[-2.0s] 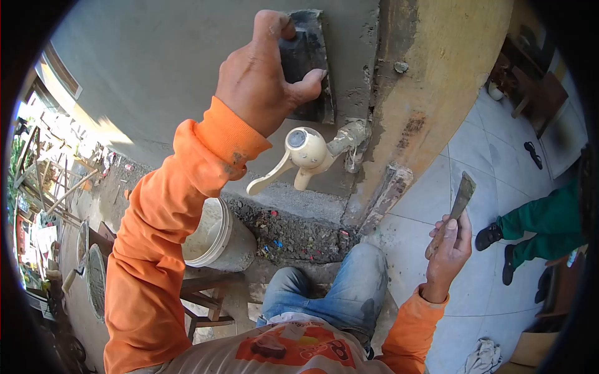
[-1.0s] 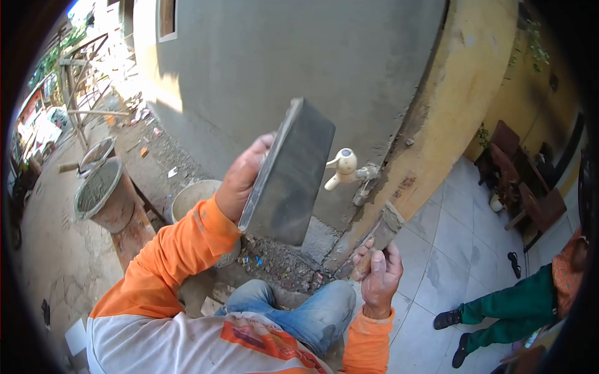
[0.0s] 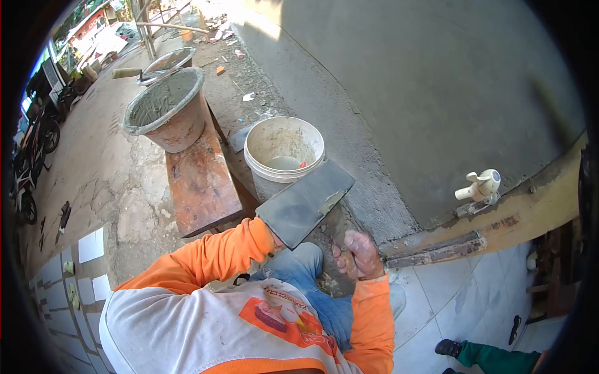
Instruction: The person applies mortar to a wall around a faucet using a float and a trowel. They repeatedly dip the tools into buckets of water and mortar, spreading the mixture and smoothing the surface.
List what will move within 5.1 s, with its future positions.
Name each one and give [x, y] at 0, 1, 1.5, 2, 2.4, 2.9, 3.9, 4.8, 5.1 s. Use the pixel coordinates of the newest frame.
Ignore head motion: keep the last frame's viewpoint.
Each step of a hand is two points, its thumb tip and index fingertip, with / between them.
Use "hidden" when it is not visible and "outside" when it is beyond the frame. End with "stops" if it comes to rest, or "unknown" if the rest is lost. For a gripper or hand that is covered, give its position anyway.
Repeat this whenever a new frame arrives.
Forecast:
black rectangular plastering float: [305, 203] [133, 191] [342, 224] [462, 265] [504, 262] [572, 172] [542, 158] [541, 165] [499, 116]
small wooden-handled putty knife: [343, 252] [193, 172] [217, 194] [217, 194] [217, 194] [217, 194] hidden hidden hidden
left hand: [297, 203]/[312, 194] [114, 201]/[125, 180] [315, 227]/[343, 189] [446, 272]/[455, 248] [462, 271]/[485, 272] [549, 178]/[567, 171] [541, 169]/[533, 149] [535, 176]/[531, 154] [504, 122]/[490, 103]
right hand: [348, 235]/[341, 242] [209, 180]/[203, 164] [352, 239]/[346, 228] [440, 278]/[459, 264] [488, 265]/[508, 261] [560, 193]/[569, 203] [549, 213]/[562, 222] stops

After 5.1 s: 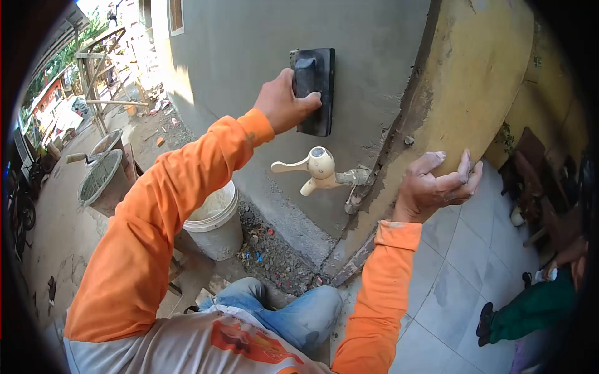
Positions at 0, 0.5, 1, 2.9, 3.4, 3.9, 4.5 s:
black rectangular plastering float: [314, 92] [306, 87] [313, 80] outside [339, 142] [363, 143] [355, 133]
left hand: [317, 93]/[300, 86] [312, 90]/[292, 82] [319, 81]/[297, 77] outside [316, 141]/[330, 123] [334, 136]/[360, 147] [323, 128]/[353, 134]

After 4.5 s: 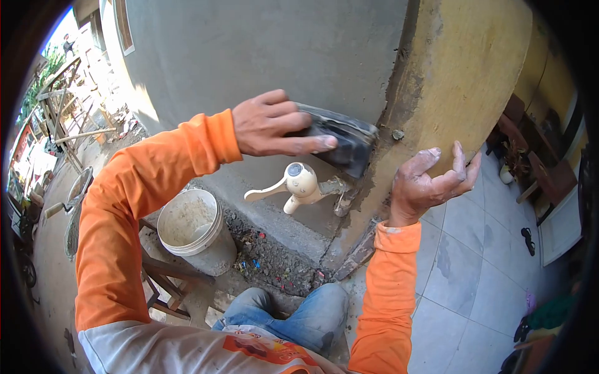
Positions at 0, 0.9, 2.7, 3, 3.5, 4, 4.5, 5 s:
black rectangular plastering float: [334, 138] [268, 97] outside [363, 83] [349, 117] outside outside outside
left hand: [295, 136]/[333, 142] [249, 102]/[281, 91] [263, 8]/outside [323, 75]/[382, 90] [314, 116]/[366, 130] unknown

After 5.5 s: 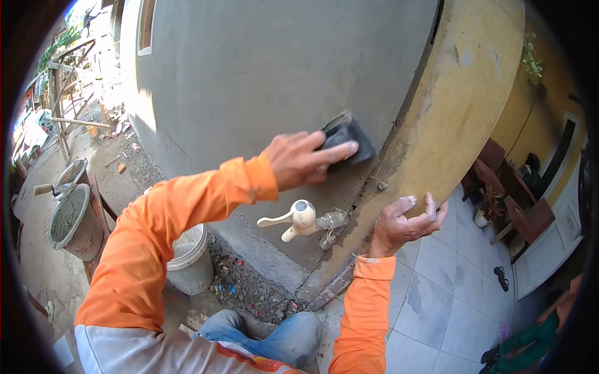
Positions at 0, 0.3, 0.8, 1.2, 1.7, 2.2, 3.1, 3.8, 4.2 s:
black rectangular plastering float: [341, 144] [374, 86] [393, 21] [270, 199] [311, 197] [292, 203] [307, 202] [277, 66] [245, 289]
left hand: [325, 150]/[362, 132] [343, 107]/[387, 85] [382, 41]/[402, 13] [262, 204]/[287, 206] [293, 201]/[321, 202] [289, 220]/[299, 206] [298, 212]/[309, 198] [277, 71]/[268, 45] [243, 285]/[238, 265]
right hand: [415, 198]/[430, 193] [415, 197]/[430, 193] [415, 196]/[430, 193] [413, 199]/[429, 194] [413, 198]/[429, 193] [415, 198]/[428, 193] [412, 196]/[426, 192] [412, 195]/[426, 192] [385, 249]/[404, 244]

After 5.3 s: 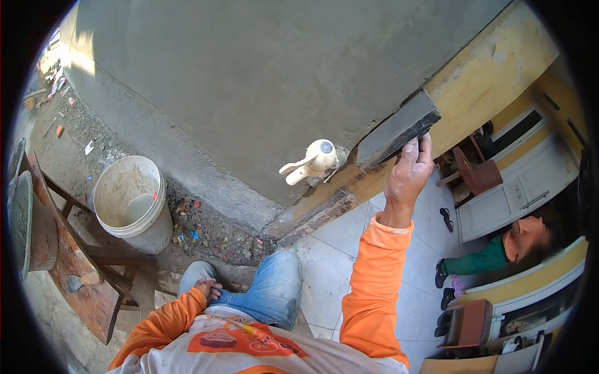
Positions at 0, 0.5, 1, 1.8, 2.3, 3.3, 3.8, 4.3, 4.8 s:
black rectangular plastering float: [399, 130] [402, 120] [427, 100] [403, 137] [486, 46] [472, 103] [458, 85] [446, 83] [425, 136]
right hand: [410, 134]/[411, 119] [416, 122]/[418, 108] [443, 99]/[442, 86] [417, 139]/[422, 123] [507, 47]/[499, 40] [480, 111]/[481, 96] [475, 93]/[475, 85] [468, 81]/[466, 76] [440, 139]/[440, 124]

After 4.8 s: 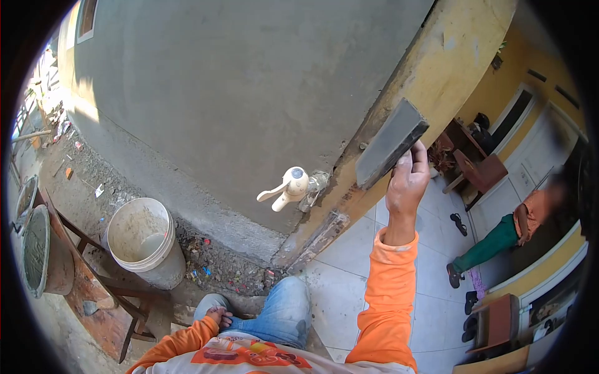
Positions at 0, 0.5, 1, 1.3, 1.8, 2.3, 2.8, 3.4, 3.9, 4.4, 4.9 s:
black rectangular plastering float: [391, 144] [422, 98] [404, 109] [424, 88] [375, 142] [363, 149] [372, 170] [342, 161] [332, 150] [322, 157] [342, 106]
right hand: [405, 144]/[404, 129] [437, 96]/[437, 83] [421, 104]/[425, 90] [441, 82]/[440, 73] [391, 142]/[395, 126] [376, 154]/[385, 137] [386, 177]/[391, 157] [347, 176]/[342, 159] [343, 163]/[337, 142] [332, 163]/[325, 145] [353, 118]/[353, 94]

